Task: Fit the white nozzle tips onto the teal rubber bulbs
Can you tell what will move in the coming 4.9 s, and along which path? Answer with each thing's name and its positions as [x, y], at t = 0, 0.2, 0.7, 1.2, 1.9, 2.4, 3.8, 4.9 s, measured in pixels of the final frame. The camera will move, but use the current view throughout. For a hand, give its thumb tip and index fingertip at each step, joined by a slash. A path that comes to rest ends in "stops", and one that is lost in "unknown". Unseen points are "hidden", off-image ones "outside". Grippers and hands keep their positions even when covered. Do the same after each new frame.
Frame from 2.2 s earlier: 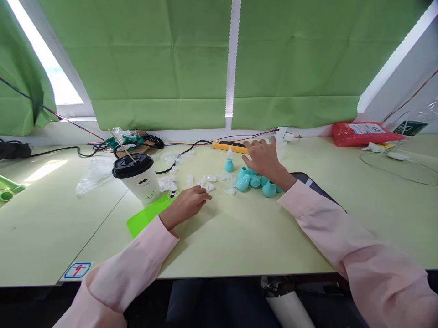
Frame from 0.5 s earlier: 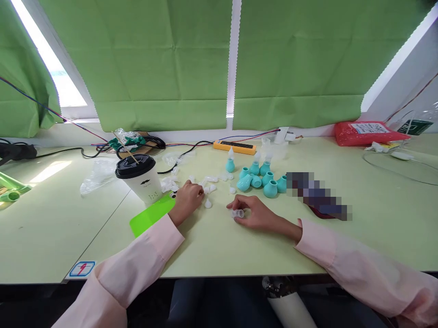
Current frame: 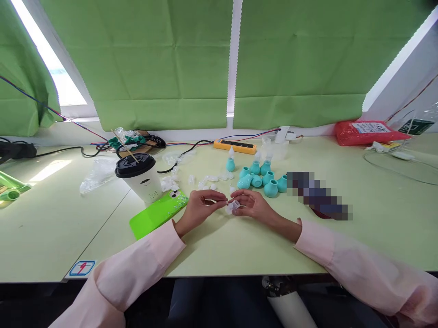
clear plastic connector: [233, 206] [232, 207] [232, 206] [232, 205] [233, 206] [234, 204] [229, 207] [219, 201]
left hand: [226, 203]/[226, 199] [227, 205]/[227, 199] [227, 203]/[229, 203] [227, 205]/[231, 204] [227, 208]/[230, 205] [232, 216]/[236, 201] [232, 214]/[232, 204] [224, 204]/[224, 193]
right hand: [233, 214]/[231, 199] [233, 216]/[232, 203] [233, 212]/[230, 197] [233, 212]/[231, 198] [232, 214]/[231, 201] [233, 209]/[235, 200] [233, 214]/[233, 204] [245, 197]/[245, 183]

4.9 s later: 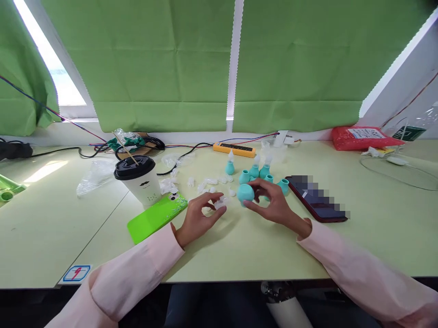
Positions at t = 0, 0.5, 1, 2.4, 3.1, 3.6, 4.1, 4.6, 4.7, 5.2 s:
teal rubber bulb: [246, 193] [236, 202] [239, 208] [244, 213] [245, 219] [248, 206] [248, 211] [245, 216] stops
clear plastic connector: [220, 204] [221, 198] [223, 199] [227, 214] [232, 221] [237, 203] [233, 207] [232, 213] stops
white nozzle tip: hidden hidden hidden hidden [208, 206] [209, 202] [224, 203] [223, 211] stops
left hand: [224, 207]/[225, 196] [217, 199]/[223, 193] [225, 203]/[221, 187] [229, 221]/[229, 219] [222, 221]/[230, 217] [212, 203]/[210, 193] [222, 205]/[222, 199] [221, 213]/[224, 208] [222, 213]/[226, 209] [223, 214]/[230, 210]
right hand: [245, 200]/[245, 186] [243, 209]/[236, 193] [239, 218]/[240, 202] [234, 225]/[230, 213] [237, 232]/[234, 226] [238, 210]/[235, 209] [236, 214]/[231, 205] [236, 220]/[231, 208] [236, 220]/[231, 209] [235, 221]/[231, 215]

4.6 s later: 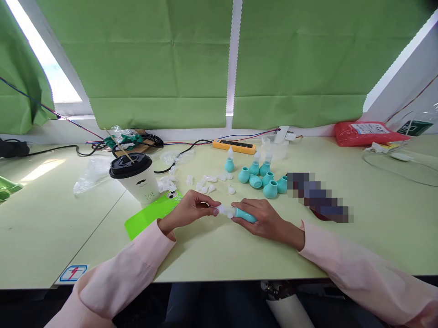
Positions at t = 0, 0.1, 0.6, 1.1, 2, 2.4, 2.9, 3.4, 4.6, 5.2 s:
teal rubber bulb: [245, 215] [245, 215] [247, 214] [248, 205] [245, 187] stops
clear plastic connector: [231, 212] [231, 211] [231, 213] [232, 204] [248, 177] stops
white nozzle tip: [222, 210] [222, 210] [224, 211] [224, 200] [248, 172] stops
left hand: [220, 212]/[223, 207] [220, 212]/[225, 208] [221, 214]/[229, 209] [220, 198]/[223, 189] [213, 193]/[216, 190] [197, 179]/[202, 183] [213, 198]/[222, 195] [197, 190]/[205, 185] [197, 185]/[201, 177] [202, 186]/[199, 174]
right hand: [235, 220]/[230, 207] [235, 220]/[230, 208] [234, 220]/[230, 214] [236, 209]/[232, 202] [245, 182]/[247, 178] [248, 184]/[252, 167] [237, 205]/[228, 200] [210, 201]/[199, 196] [200, 202]/[202, 204] [204, 194]/[203, 196]

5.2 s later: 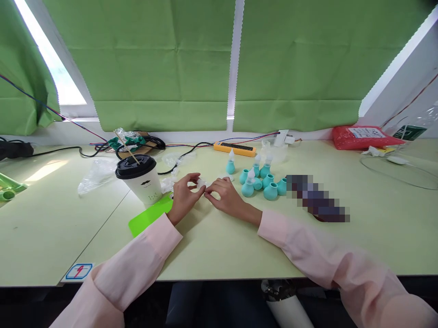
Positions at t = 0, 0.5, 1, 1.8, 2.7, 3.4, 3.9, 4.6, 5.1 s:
teal rubber bulb: [270, 191] [270, 191] [270, 191] [270, 191] [270, 191] [270, 190] [247, 211] [239, 215] [235, 221]
clear plastic connector: [201, 184] [222, 201] [224, 205] [226, 207] [227, 209] [221, 206] [220, 201] [221, 206] [223, 213]
left hand: [205, 187]/[202, 176] [226, 209]/[227, 196] [228, 213]/[229, 200] [226, 209]/[229, 197] [228, 214]/[231, 198] [223, 201]/[227, 193] [220, 198]/[224, 190] [227, 201]/[220, 204] [222, 202]/[211, 214]
right hand: [207, 195]/[206, 197] [233, 201]/[232, 197] [232, 210]/[229, 205] [234, 208]/[231, 205] [232, 212]/[235, 211] [265, 188]/[271, 185] [251, 212]/[247, 202] [230, 221]/[231, 213] [229, 223]/[230, 218]

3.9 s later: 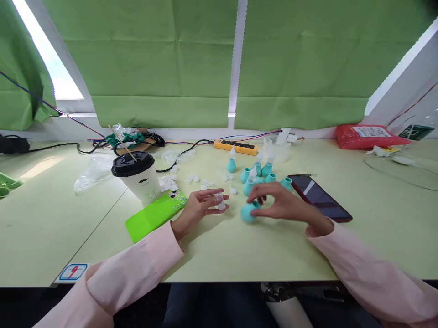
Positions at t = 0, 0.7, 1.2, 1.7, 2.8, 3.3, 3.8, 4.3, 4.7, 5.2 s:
teal rubber bulb: [249, 212] [240, 216] [236, 222] [237, 221] [248, 208] [244, 214] [247, 212] [248, 225] [240, 215] [228, 168]
clear plastic connector: [220, 201] [222, 207] [224, 214] [223, 217] [238, 201] [234, 206] [236, 209] [233, 210] [229, 200] [223, 166]
white nozzle tip: hidden hidden hidden hidden [217, 196] [225, 202] [228, 206] [225, 204] [223, 195] [221, 164]
left hand: [221, 198]/[225, 189] [228, 202]/[221, 204] [223, 202]/[211, 215] [220, 205]/[211, 218] [222, 198]/[222, 193] [223, 201]/[224, 200] [224, 206]/[226, 202] [224, 207]/[229, 204] [210, 184]/[219, 185] [206, 196]/[211, 182]
right hand: [254, 213]/[249, 203] [231, 222]/[232, 214] [230, 224]/[230, 219] [225, 233]/[232, 228] [236, 209]/[242, 214] [233, 212]/[237, 211] [232, 216]/[241, 219] [229, 214]/[238, 225] [230, 207]/[230, 207] [221, 171]/[222, 167]

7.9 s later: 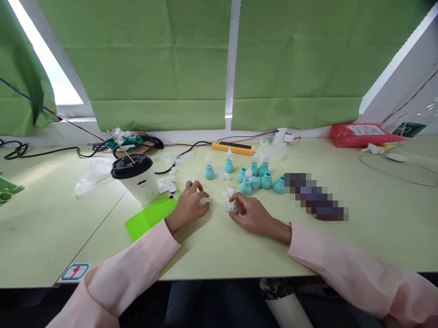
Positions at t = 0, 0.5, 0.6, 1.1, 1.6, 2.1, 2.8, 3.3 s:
clear plastic connector: [232, 208] [229, 206] [228, 205] [226, 209] [225, 209] [225, 207] [213, 200] [213, 198]
left hand: [208, 202]/[211, 198] [214, 201]/[214, 203] [216, 201]/[217, 204] [221, 205]/[222, 207] [221, 204]/[223, 205] [226, 214]/[229, 205] [215, 204]/[216, 194] [218, 202]/[219, 192]
right hand: [233, 214]/[230, 205] [231, 211]/[227, 204] [230, 210]/[227, 202] [229, 214]/[225, 205] [228, 214]/[224, 205] [228, 209]/[225, 203] [232, 205]/[226, 199] [262, 182]/[266, 170]

